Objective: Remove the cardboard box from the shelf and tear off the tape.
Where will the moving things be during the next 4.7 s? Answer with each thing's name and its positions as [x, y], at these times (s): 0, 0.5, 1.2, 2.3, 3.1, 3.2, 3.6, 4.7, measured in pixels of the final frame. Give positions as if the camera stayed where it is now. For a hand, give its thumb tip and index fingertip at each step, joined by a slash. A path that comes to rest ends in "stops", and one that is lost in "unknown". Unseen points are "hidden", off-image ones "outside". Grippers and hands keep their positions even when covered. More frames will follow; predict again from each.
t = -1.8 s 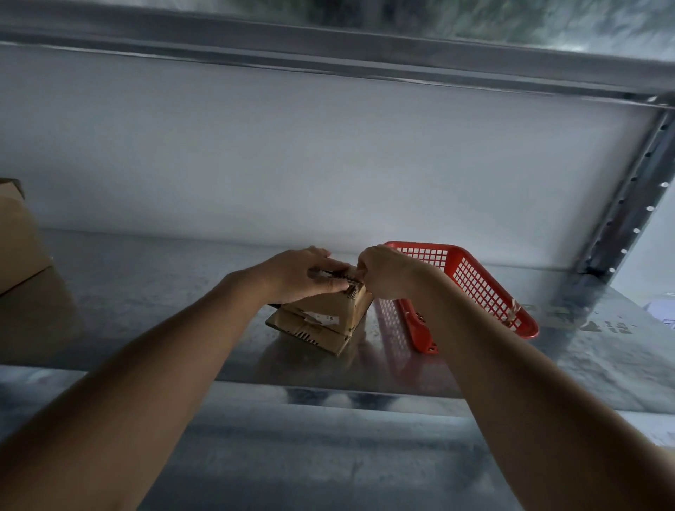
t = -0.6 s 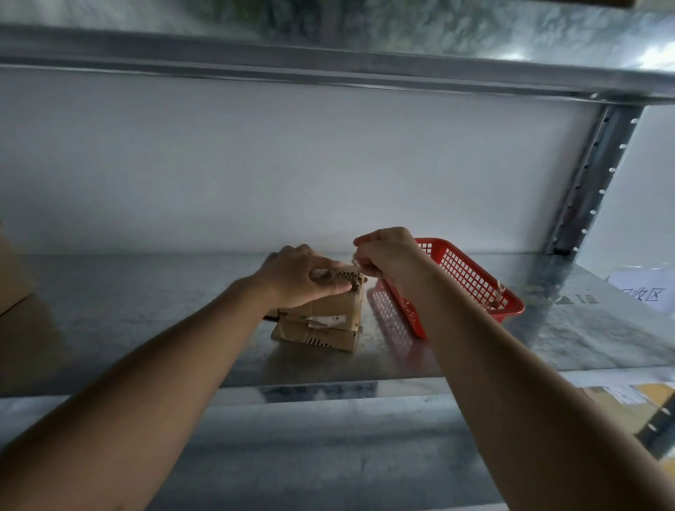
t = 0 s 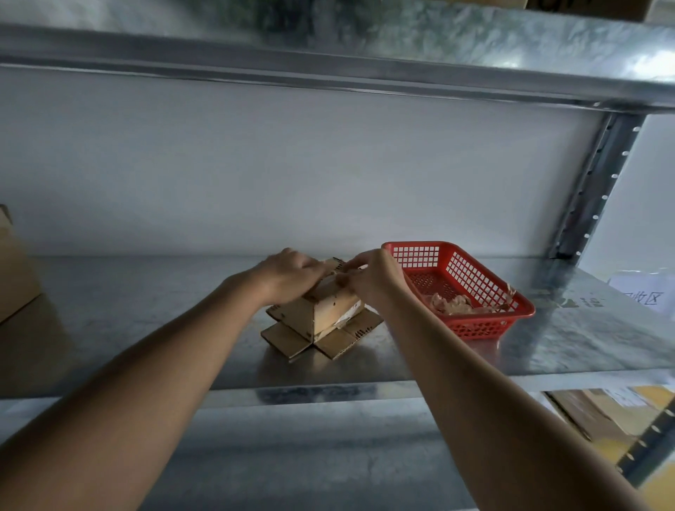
small cardboard box with black print: [323, 309] [324, 309] [341, 301] [339, 301] [341, 299] [342, 298] [355, 299] [362, 297]
strip of clear packing tape: hidden [334, 278] [355, 287] [346, 282] [371, 290] [382, 287] [431, 279] [450, 295]
left hand: [332, 264]/[320, 286] [316, 271]/[334, 266] [317, 266]/[329, 256] [320, 269]/[330, 268] [317, 260]/[328, 254] [316, 261]/[327, 253] [359, 267]/[351, 255] [368, 267]/[360, 252]
right hand: [337, 274]/[342, 270] [343, 273]/[340, 274] [381, 275]/[367, 282] [353, 282]/[348, 282] [369, 296]/[373, 266] [385, 286]/[383, 273] [425, 264]/[422, 265] [429, 295]/[435, 293]

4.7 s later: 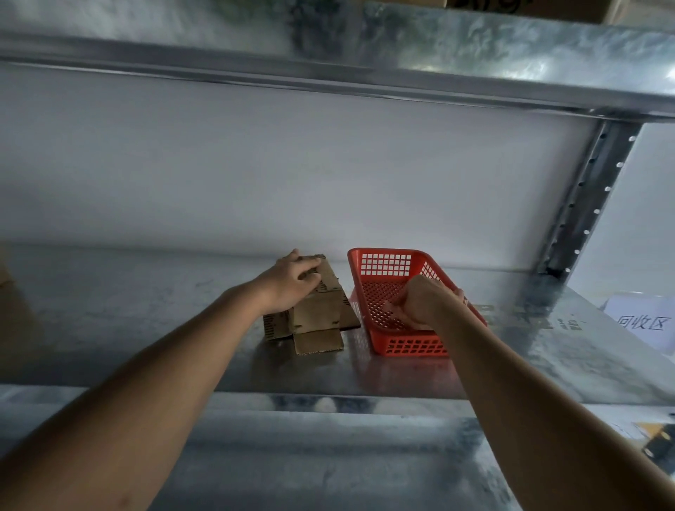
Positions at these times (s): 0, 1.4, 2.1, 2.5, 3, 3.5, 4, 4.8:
small cardboard box with black print: [315, 303] [316, 303] [315, 307] [306, 310] [271, 304] [268, 302] [268, 303] [273, 282]
left hand: [320, 273]/[319, 257] [322, 274]/[321, 258] [322, 273]/[323, 260] [309, 272]/[309, 257] [251, 259]/[260, 250] [241, 280]/[243, 263] [235, 279]/[265, 265] [255, 273]/[250, 228]
right hand: [387, 305]/[395, 304] [399, 297]/[391, 293] [335, 288]/[336, 272] [321, 291]/[316, 272] [310, 269]/[290, 247] [297, 274]/[279, 269] [282, 258]/[293, 275] [300, 258]/[292, 240]

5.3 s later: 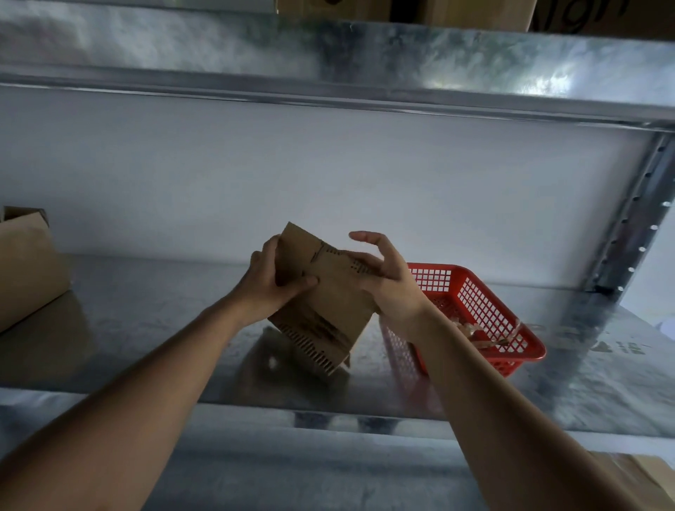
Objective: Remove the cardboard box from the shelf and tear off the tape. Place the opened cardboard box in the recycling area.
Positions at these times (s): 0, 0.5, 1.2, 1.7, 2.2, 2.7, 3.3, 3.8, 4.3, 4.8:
small cardboard box with black print: [322, 297] [311, 283] [380, 292] outside outside outside outside outside [661, 452] [643, 461]
left hand: [320, 278]/[287, 237] [300, 268]/[269, 234] [337, 266]/[333, 228] [669, 431]/[639, 346] outside outside outside outside outside/[645, 425] [669, 472]/[633, 436]
right hand: [354, 287]/[351, 243] [332, 286]/[341, 247] [412, 307]/[456, 268] outside unknown

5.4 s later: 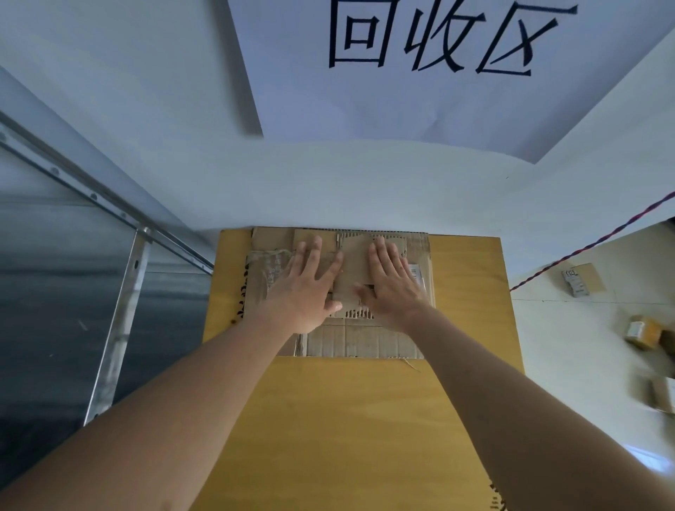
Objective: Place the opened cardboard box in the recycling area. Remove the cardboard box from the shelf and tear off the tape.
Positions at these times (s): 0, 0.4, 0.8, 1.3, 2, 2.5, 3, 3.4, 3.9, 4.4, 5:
left hand: [341, 301]/[339, 249] [340, 297]/[335, 251] [339, 286]/[347, 242] [338, 311]/[337, 253] unknown
right hand: [353, 287]/[374, 242] [353, 285]/[377, 247] [362, 275]/[381, 239] [367, 300]/[373, 273] unknown

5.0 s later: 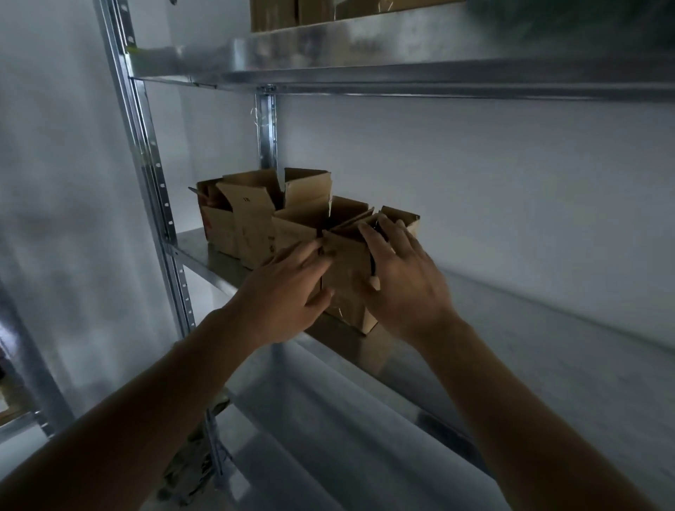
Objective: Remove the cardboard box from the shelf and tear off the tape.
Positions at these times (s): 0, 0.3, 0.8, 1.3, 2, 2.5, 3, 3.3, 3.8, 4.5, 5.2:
plain brown taped cardboard box: [367, 270] [394, 272] [440, 295] [579, 339] outside outside outside [656, 413] [640, 407] [637, 407] [643, 410]
left hand: [335, 287]/[334, 257] [331, 286]/[337, 270] [409, 340]/[397, 285] [556, 418]/[570, 291] outside outside outside outside outside outside outside
right hand: [352, 272]/[365, 226] [370, 279]/[373, 259] [439, 285]/[436, 257] outside/[669, 293] outside outside outside outside outside outside outside

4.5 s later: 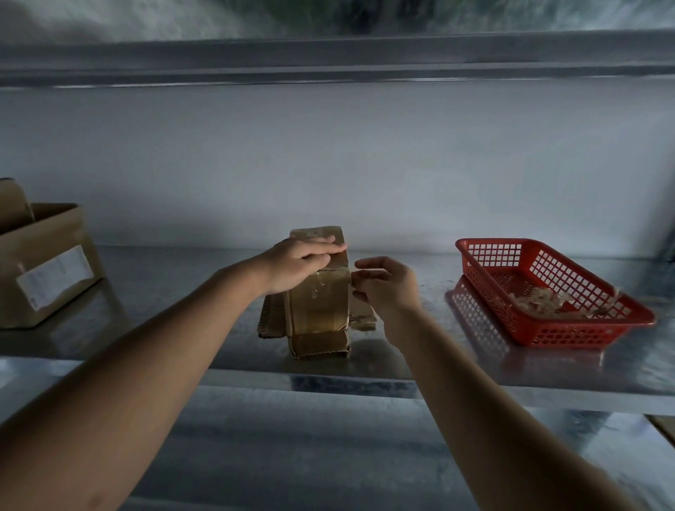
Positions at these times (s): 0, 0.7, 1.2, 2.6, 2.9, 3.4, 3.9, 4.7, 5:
plain brown taped cardboard box: [317, 292] [318, 293] [318, 294] [315, 293] [323, 292] [322, 290] [327, 291] [330, 290] [333, 290]
left hand: [327, 256]/[348, 244] [312, 260]/[335, 248] [317, 256]/[337, 254] [304, 250]/[325, 260] [305, 252]/[329, 252] [321, 252]/[328, 243] [352, 261]/[350, 248] [348, 274]/[348, 251] [347, 275]/[350, 252]
right hand: [357, 280]/[356, 267] [342, 284]/[329, 261] [317, 297]/[305, 263] [330, 262]/[330, 263] [362, 251]/[375, 256] [400, 250]/[407, 253] [369, 279]/[371, 269] [393, 274]/[379, 275] [385, 260]/[372, 263]

